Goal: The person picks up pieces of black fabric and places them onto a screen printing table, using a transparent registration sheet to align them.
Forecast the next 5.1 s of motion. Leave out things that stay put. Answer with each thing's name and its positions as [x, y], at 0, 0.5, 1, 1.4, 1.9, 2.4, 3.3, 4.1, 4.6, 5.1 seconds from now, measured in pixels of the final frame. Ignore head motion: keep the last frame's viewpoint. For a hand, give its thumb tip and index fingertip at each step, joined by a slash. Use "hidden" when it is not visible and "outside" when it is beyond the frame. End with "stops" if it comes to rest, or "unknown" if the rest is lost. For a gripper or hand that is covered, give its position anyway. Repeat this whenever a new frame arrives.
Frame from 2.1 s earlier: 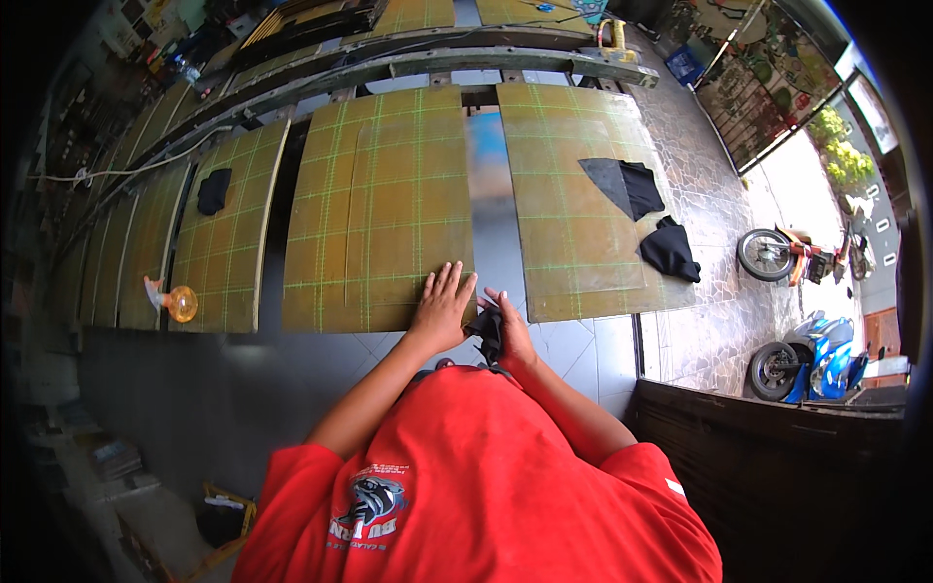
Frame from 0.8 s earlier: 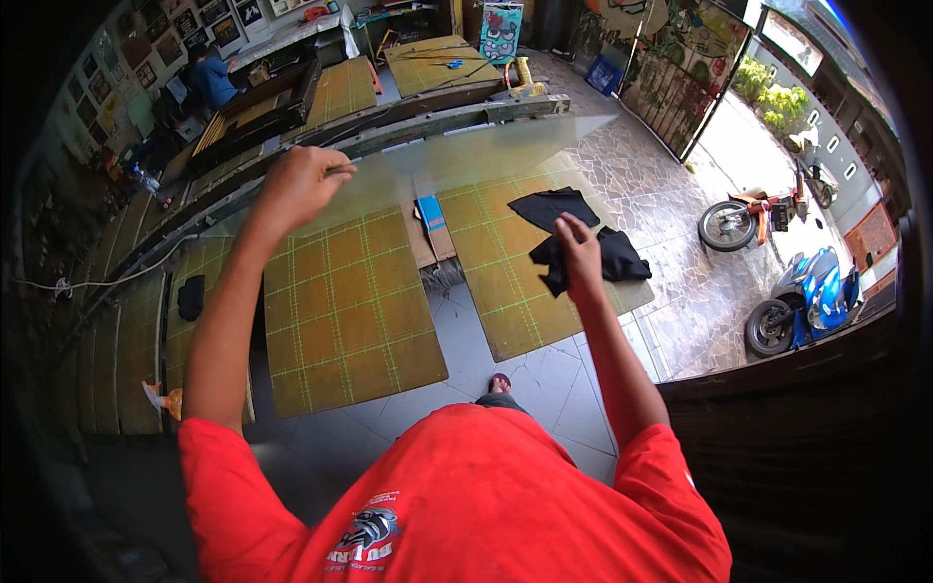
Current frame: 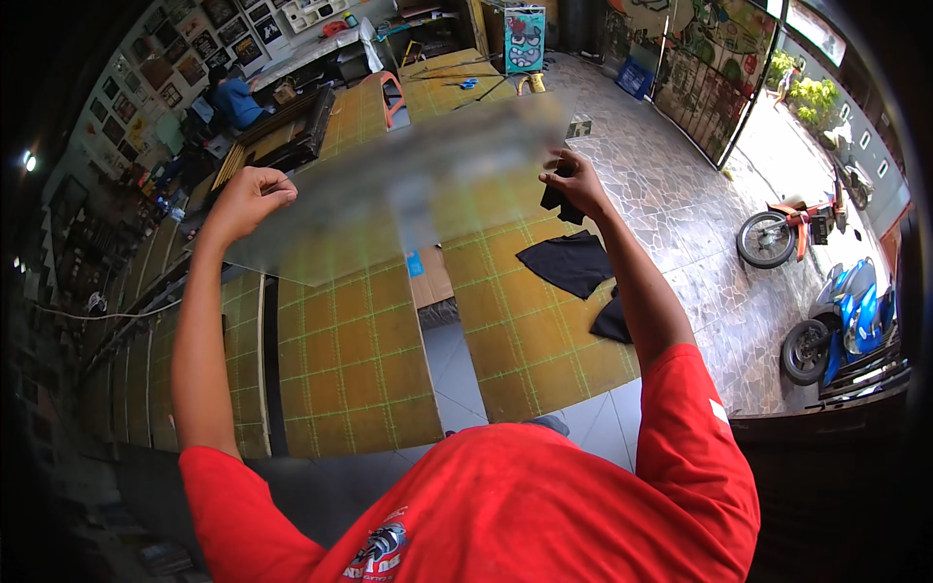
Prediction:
translucent plastic sheet: [405, 197] [376, 210] [395, 284] [409, 306] [427, 306] [441, 325] [452, 337] [439, 325] stops
small crumpled black fabric piece: [561, 197] [577, 209] [605, 285] [604, 304] [593, 301] [586, 299] [617, 337] [418, 226] [428, 240] [430, 240]
left hand: [290, 196]/[285, 199] [260, 173]/[255, 180] [276, 227]/[269, 232] [300, 235]/[293, 239] [340, 229]/[329, 226] [381, 237]/[360, 243] [394, 242]/[372, 260] [390, 230]/[376, 256] [394, 226]/[377, 253] [349, 250]/[348, 263]
right hand: [539, 176]/[546, 150] [554, 191]/[556, 158] [587, 257]/[588, 225] [585, 268]/[585, 245] [572, 272]/[575, 254] [565, 275]/[572, 265] [611, 315]/[623, 302] [422, 219]/[420, 222] [412, 225]/[428, 234] [410, 226]/[430, 226]

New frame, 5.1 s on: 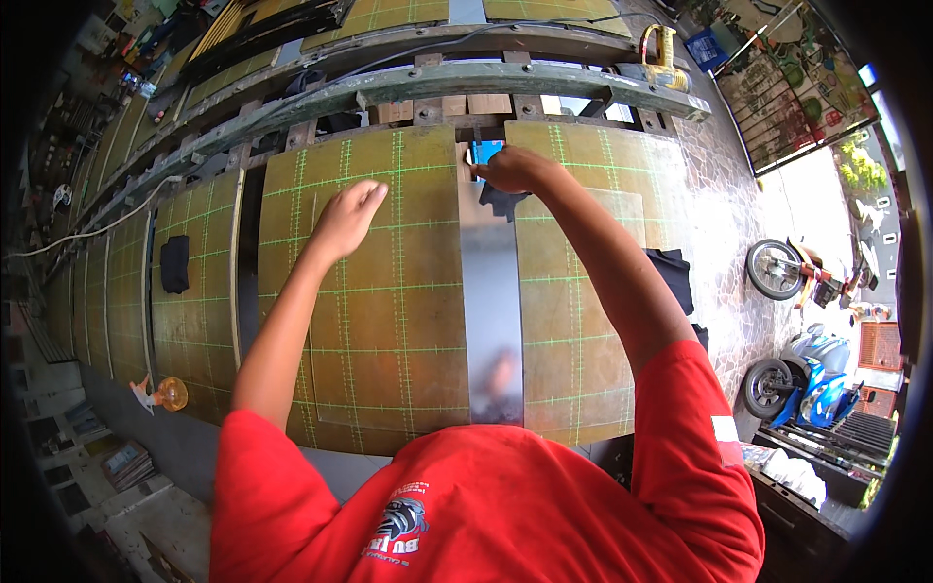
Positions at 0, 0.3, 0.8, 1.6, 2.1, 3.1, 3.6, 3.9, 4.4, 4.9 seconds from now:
rounded black fabric piece: [701, 335] [701, 335] [701, 335] [701, 335] [701, 335] [681, 349] [754, 393] [426, 427] [184, 354] [200, 365]
folded black fabric piece: [175, 264] [175, 264] [175, 264] [175, 264] [175, 264] [175, 264] [175, 264] [175, 264] [175, 264] [191, 247]
left hand: [384, 187]/[376, 198] [334, 315]/[330, 301] [362, 415]/[348, 394] [381, 423]/[372, 402] [386, 428]/[377, 407] [389, 411]/[381, 392] [418, 430]/[412, 406] [377, 447]/[445, 428] [193, 326]/[175, 325] [184, 259]/[179, 260]
right hand: [473, 161]/[494, 163] [560, 135]/[569, 120] [698, 333]/[716, 320] [682, 305]/[698, 298] [678, 285]/[687, 286] [700, 327]/[700, 326] [767, 378]/[771, 365] [492, 465]/[488, 436] [431, 479]/[420, 453] [491, 480]/[494, 459]

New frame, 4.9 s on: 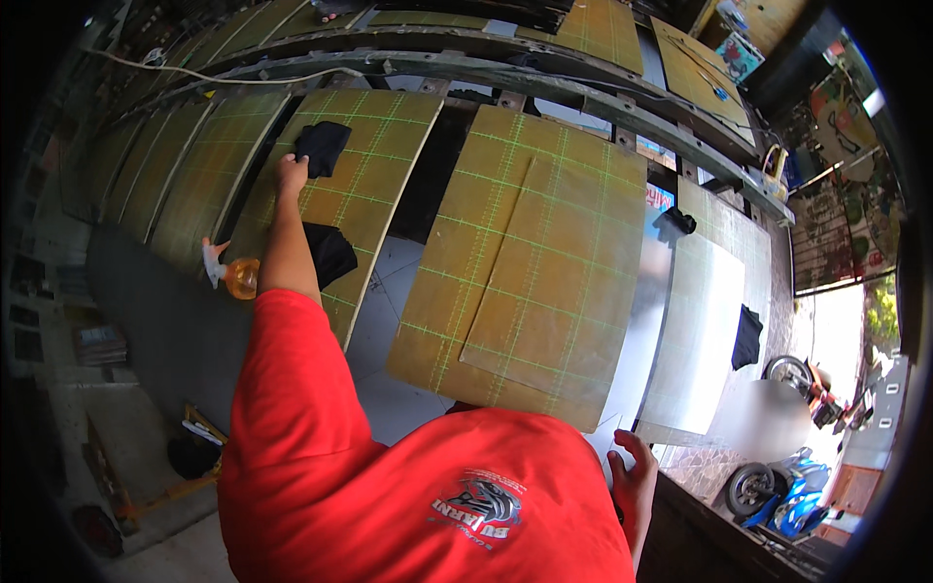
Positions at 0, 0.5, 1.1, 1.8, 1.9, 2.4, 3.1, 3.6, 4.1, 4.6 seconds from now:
folded black fabric piece: [321, 147] [312, 141] [328, 136] [698, 330] [677, 332] [681, 373] [646, 295] [626, 366] [625, 375] [638, 333]
left hand: [306, 155]/[296, 155] [281, 130]/[280, 131] [287, 93]/[293, 86] [520, 331]/[515, 292] [500, 322]/[493, 277] [511, 347]/[494, 296] [540, 362]/[531, 314] stops
right hand: [610, 455]/[619, 435] [597, 452]/[606, 433] [592, 437]/[595, 409] [690, 350]/[703, 325] [682, 347]/[693, 324] [689, 382]/[697, 360] [623, 316]/[641, 275] [604, 399]/[615, 343] [593, 408]/[612, 351] [607, 356]/[636, 307]

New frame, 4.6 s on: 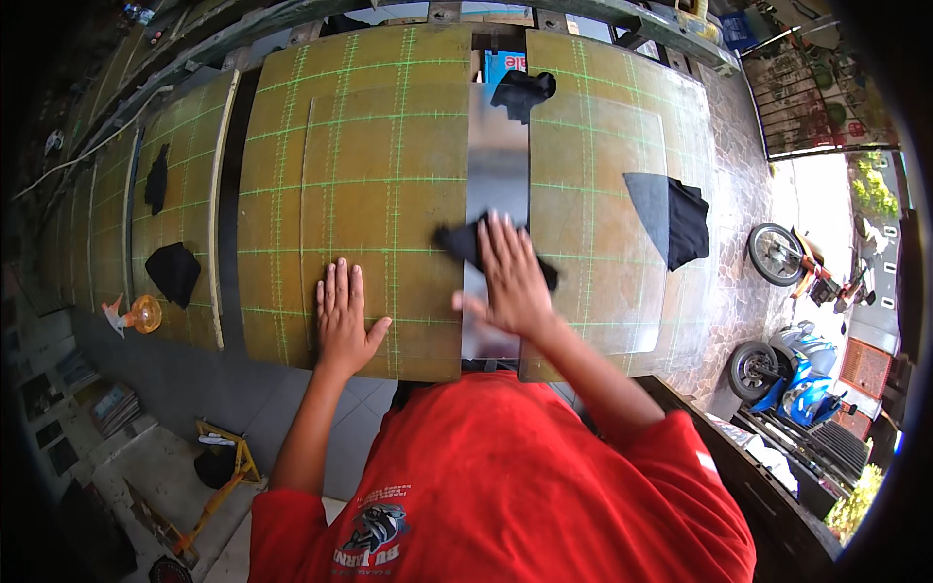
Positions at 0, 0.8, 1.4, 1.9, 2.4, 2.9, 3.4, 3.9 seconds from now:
folded black fabric piece: [491, 251] [506, 200] [485, 278] [490, 210] [491, 160] [500, 137] [507, 134] [507, 209]
right hand: [456, 289]/[492, 215] [458, 245]/[511, 180] [444, 319]/[482, 243] [447, 252]/[489, 183] [445, 200]/[488, 137] [448, 172]/[497, 115] [460, 172]/[507, 116] [465, 249]/[508, 183]

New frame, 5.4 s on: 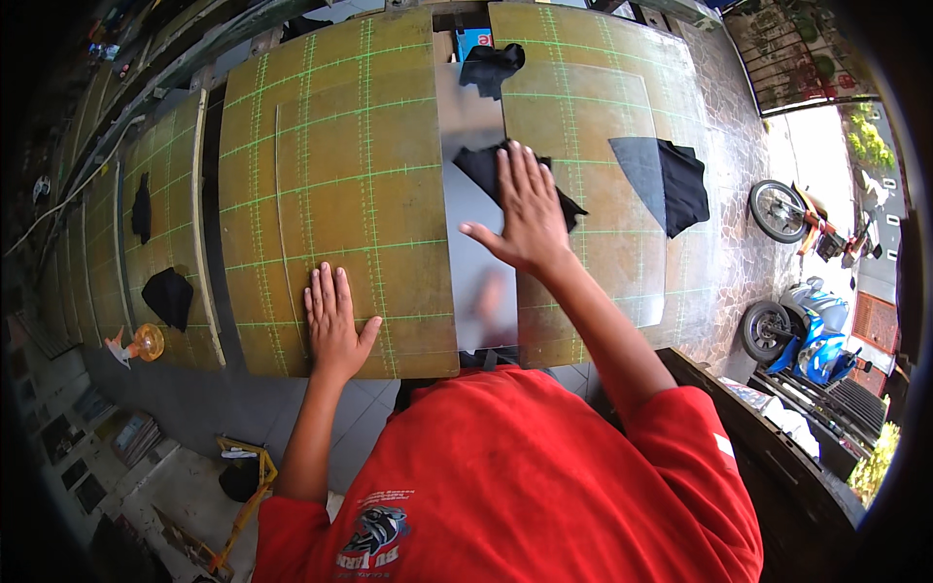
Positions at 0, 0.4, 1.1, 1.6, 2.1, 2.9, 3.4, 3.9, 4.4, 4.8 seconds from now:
folded black fabric piece: [513, 182] [510, 183] [500, 237] [518, 191] [467, 162] [444, 167] [449, 129] [474, 116] [554, 170] [499, 221]
right hand: [462, 230]/[505, 155] [460, 244]/[498, 163] [463, 295]/[488, 206] [473, 252]/[511, 169] [426, 214]/[462, 138] [402, 220]/[442, 145] [402, 172]/[447, 103] [428, 145]/[474, 87] [511, 199]/[555, 140] [461, 272]/[491, 191]

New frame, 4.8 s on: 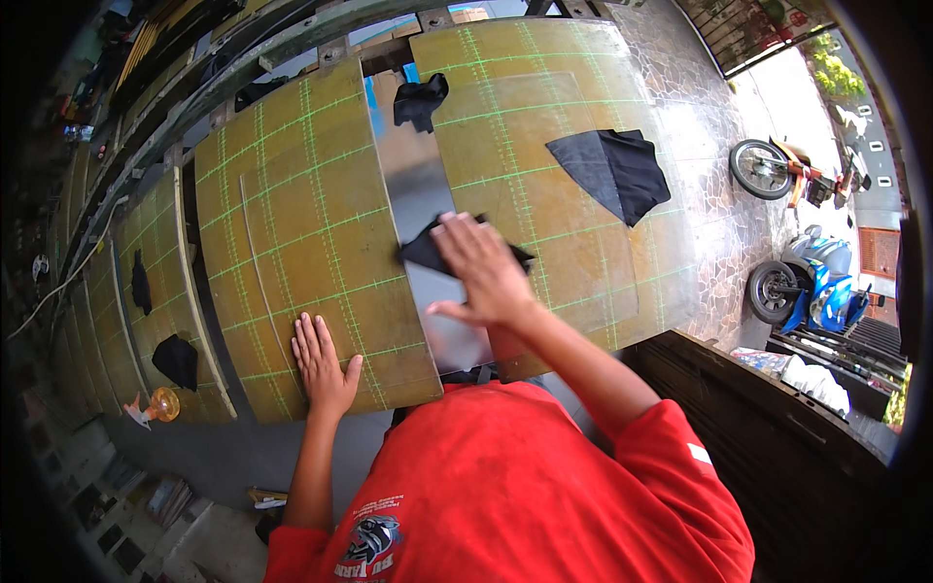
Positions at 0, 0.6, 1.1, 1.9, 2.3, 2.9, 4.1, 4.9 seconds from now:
folded black fabric piece: [458, 248] [501, 102] [555, 94] [453, 188] [525, 141] [458, 194] [357, 185] [362, 262]
right hand: [429, 301]/[446, 219] [459, 133]/[493, 77] [512, 115]/[554, 72] [418, 236]/[452, 161] [482, 170]/[522, 115] [427, 244]/[444, 170] [330, 230]/[357, 156] [340, 304]/[365, 226]

